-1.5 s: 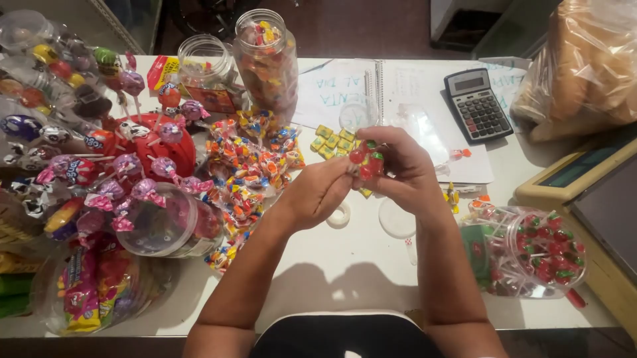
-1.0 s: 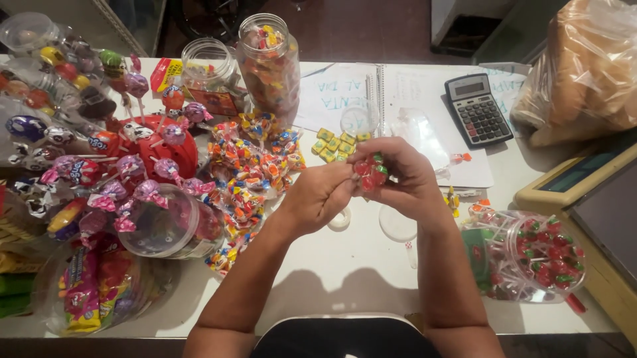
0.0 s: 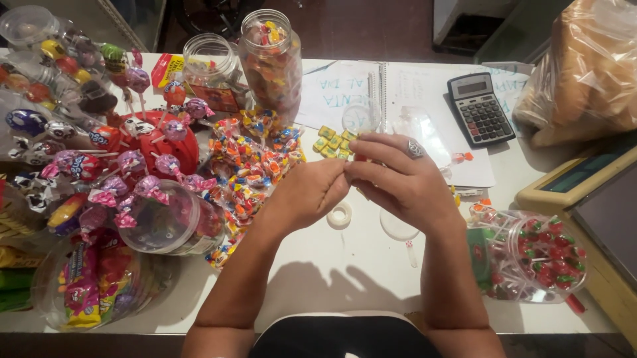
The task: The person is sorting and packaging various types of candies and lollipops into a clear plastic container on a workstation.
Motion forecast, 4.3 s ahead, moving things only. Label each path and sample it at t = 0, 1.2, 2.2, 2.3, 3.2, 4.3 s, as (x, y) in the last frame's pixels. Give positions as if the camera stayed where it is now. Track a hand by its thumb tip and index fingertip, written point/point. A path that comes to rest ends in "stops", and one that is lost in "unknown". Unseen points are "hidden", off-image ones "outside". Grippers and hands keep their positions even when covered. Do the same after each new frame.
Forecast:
bunch of red and green lollipops: (358, 162) (362, 165) (379, 168) (378, 168) (373, 155) (373, 161)
left hand: (346, 175)/(347, 181) (353, 179)/(347, 172) (353, 174)/(365, 166) (354, 177)/(368, 163) (348, 165)/(350, 156) (353, 174)/(351, 160)
right hand: (356, 178)/(346, 168) (366, 177)/(353, 165) (372, 175)/(364, 161) (371, 175)/(364, 161) (373, 180)/(393, 115) (366, 176)/(367, 166)

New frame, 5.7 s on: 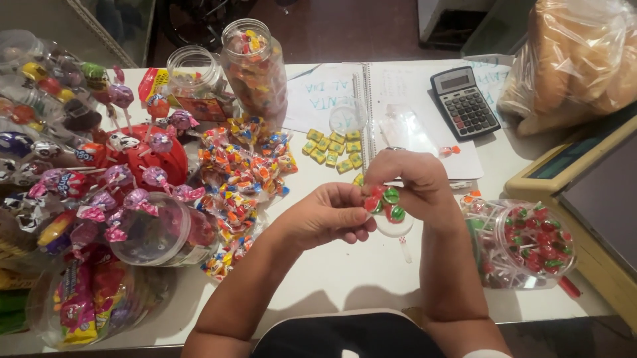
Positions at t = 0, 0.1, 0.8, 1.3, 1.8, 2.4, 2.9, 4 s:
bunch of red and green lollipops: (383, 203) (386, 204) (413, 209) (360, 143) (361, 143) (350, 140) (352, 151) (359, 148)
left hand: (367, 214)/(370, 211) (371, 215)/(377, 210) (384, 216)/(388, 211) (339, 165)/(343, 154) (340, 164)/(346, 153) (322, 158)/(324, 144) (328, 158)/(330, 146) (333, 173)/(342, 164)
right hand: (379, 196)/(368, 194) (381, 198)/(370, 197) (368, 186)/(358, 174) (419, 146)/(409, 120) (351, 163)/(347, 150) (336, 166)/(342, 175) (342, 162)/(337, 171) (346, 161)/(343, 172)

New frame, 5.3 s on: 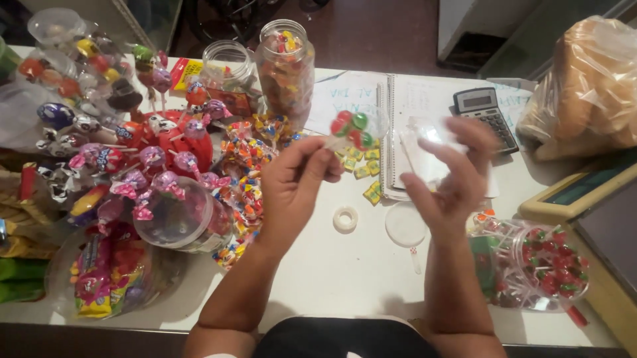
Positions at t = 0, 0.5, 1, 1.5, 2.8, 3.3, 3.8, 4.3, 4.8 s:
bunch of red and green lollipops: (349, 130) (383, 157) (395, 173) (381, 164) hidden hidden (376, 191) (372, 180) (367, 189)
left hand: (325, 154)/(336, 148) (353, 169)/(360, 163) (370, 191)/(387, 198) (373, 180)/(375, 159) (367, 189)/(374, 184) (374, 194)/(385, 187) (378, 204)/(380, 203) (368, 204)/(371, 198) (373, 209)/(374, 203)
right hand: (405, 171)/(420, 147) (373, 174)/(378, 171) (386, 182)/(380, 174) (377, 181)/(387, 176) (380, 183)/(368, 173) (382, 186)/(374, 177) (380, 192)/(410, 149) (372, 188)/(376, 182) (369, 189)/(358, 180)

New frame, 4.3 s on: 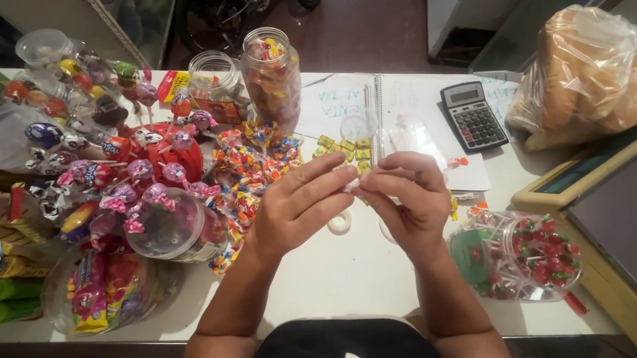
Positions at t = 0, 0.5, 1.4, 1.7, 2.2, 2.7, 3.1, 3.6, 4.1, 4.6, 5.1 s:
bunch of red and green lollipops: (358, 179) (354, 188) (349, 191) (348, 194) (348, 177) (344, 196) (330, 170) (339, 163) (342, 162) (343, 167) (346, 160)
left hand: (356, 203)/(357, 196) (361, 207)/(361, 201) (341, 196)/(353, 176) (339, 200)/(351, 173) (345, 200)/(342, 159) (352, 220)/(351, 175) (338, 188)/(329, 152) (341, 169)/(337, 142) (341, 168)/(340, 140) (348, 178)/(344, 144) (347, 185)/(347, 142)
right hand: (360, 187)/(363, 181) (358, 188)/(346, 180) (355, 184)/(342, 192) (361, 196)/(343, 219) (356, 188)/(335, 186) (347, 200)/(329, 197) (348, 189)/(331, 172) (343, 178)/(344, 142) (341, 187)/(351, 141) (349, 190)/(352, 147) (352, 180)/(352, 142)

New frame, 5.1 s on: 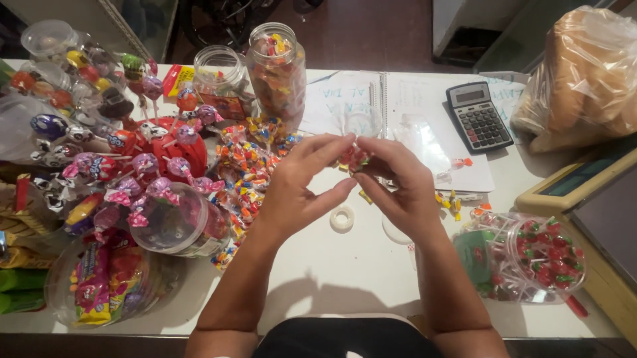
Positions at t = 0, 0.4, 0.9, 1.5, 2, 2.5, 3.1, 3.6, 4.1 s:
bunch of red and green lollipops: (352, 157) (354, 159) (359, 158) (352, 151) (325, 166) (321, 163) (280, 131) (267, 129) (283, 126)
orange wrapped candy: hidden hidden hidden hidden hidden hidden hidden (291, 168) (301, 154)
left hand: (353, 182)/(354, 139) (354, 178)/(348, 138) (357, 176)/(351, 145) (349, 163)/(345, 140) (319, 170)/(314, 145) (300, 167)/(302, 147) (290, 147)/(281, 121) (265, 149)/(266, 114) (286, 143)/(279, 113)
right hand: (357, 177)/(359, 139) (369, 177)/(367, 140) (369, 174)/(368, 143) (358, 173)/(360, 135) (329, 180)/(323, 150) (319, 175)/(328, 158) (315, 167)/(312, 156) (279, 171)/(293, 162) (307, 151)/(315, 159)

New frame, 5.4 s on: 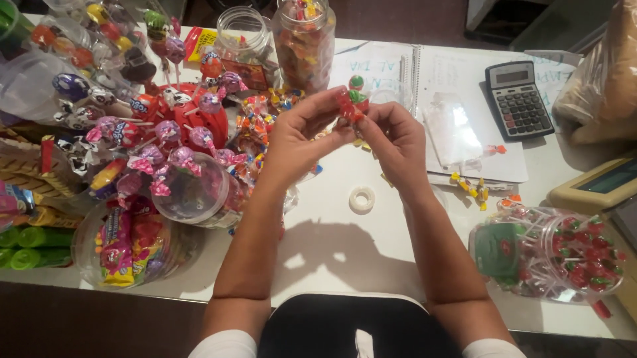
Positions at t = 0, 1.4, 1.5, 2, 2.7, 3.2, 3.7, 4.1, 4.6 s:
bunch of red and green lollipops: (353, 99) (333, 104) (336, 99) (339, 106) (340, 100) (344, 104) (342, 103) (354, 122) (347, 139)
orange wrapped candy: (352, 117) (344, 128) (347, 120) (349, 125) (352, 125) (353, 126) (351, 127) (360, 141) (351, 163)
small clear plastic bag: (453, 129) (453, 129) (453, 129) (453, 129) (453, 129) (450, 119) (446, 121) (448, 122) (405, 113)
left hand: (363, 139)/(352, 92) (350, 127)/(340, 98) (359, 139)/(344, 98) (359, 138)/(347, 100) (355, 134)/(351, 99) (359, 138)/(350, 101) (360, 138)/(350, 98) (361, 148)/(353, 120) (354, 166)/(343, 147)
right hand: (359, 121)/(363, 125) (342, 138)/(348, 120) (345, 135)/(350, 116) (346, 140)/(352, 121) (453, 126)/(453, 111) (428, 124)/(432, 113) (438, 131)/(448, 119) (443, 116)/(446, 115) (412, 116)/(409, 123)

